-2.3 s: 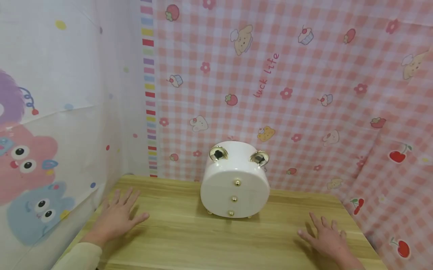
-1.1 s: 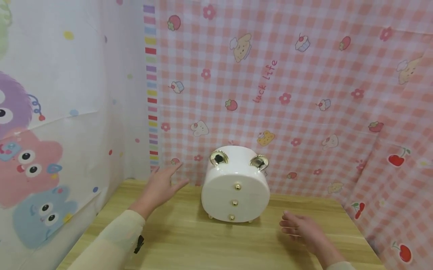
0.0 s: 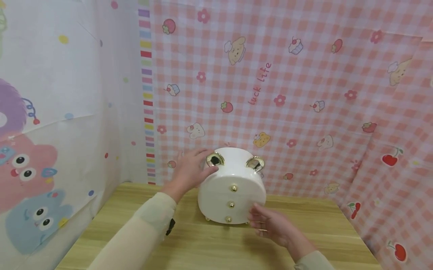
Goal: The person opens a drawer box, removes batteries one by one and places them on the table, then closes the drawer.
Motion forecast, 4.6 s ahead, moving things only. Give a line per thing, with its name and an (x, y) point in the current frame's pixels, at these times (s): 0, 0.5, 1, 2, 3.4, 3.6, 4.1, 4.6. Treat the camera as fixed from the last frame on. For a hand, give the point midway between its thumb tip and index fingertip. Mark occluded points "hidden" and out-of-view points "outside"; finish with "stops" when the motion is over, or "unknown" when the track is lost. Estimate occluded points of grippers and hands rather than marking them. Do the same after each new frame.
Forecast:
right hand: (248, 205) (234, 194) (229, 188) (231, 186) (230, 188) stops

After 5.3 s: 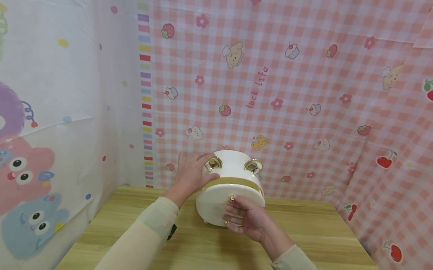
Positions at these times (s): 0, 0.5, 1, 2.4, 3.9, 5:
white drawer with gold knob: (231, 196) (232, 197) (232, 198) (232, 203) (233, 206) (232, 209)
right hand: (229, 196) (229, 199) (230, 201) (230, 208) (230, 213) (231, 217)

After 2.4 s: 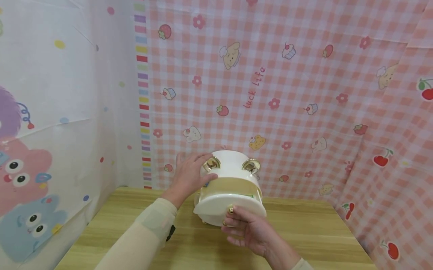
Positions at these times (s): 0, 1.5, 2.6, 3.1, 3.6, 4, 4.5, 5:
right hand: (228, 208) (228, 213) (229, 217) (230, 220) (230, 222) stops

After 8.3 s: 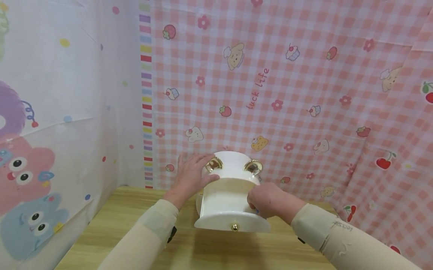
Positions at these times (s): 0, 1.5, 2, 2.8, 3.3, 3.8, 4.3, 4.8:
blue battery: hidden (268, 197) (283, 190) (289, 197) (283, 207) (280, 217) (277, 228) (277, 235)
right hand: (258, 208) (261, 194) (274, 188) (281, 196) (275, 206) (273, 214) (271, 222) (271, 230)

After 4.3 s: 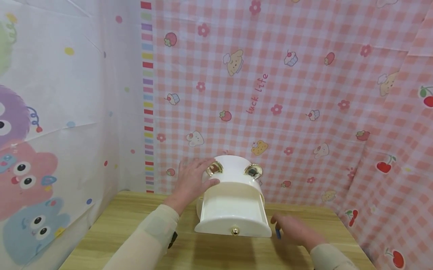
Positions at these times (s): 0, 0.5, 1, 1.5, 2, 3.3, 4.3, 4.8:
blue battery: (278, 232) (278, 240) (278, 241) (278, 242) (277, 242) (280, 245) stops
right hand: (272, 227) (272, 234) (273, 237) (273, 239) (273, 239) (277, 204) (252, 189) (247, 204)

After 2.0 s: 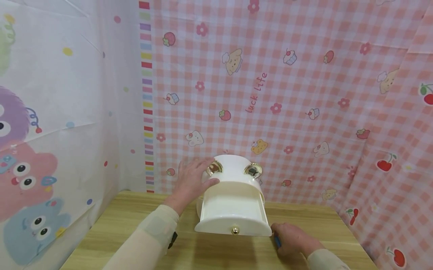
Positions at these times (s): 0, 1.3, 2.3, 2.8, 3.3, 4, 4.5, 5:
right hand: (273, 238) (277, 203) (251, 188) (246, 203) (247, 210) (248, 213) stops

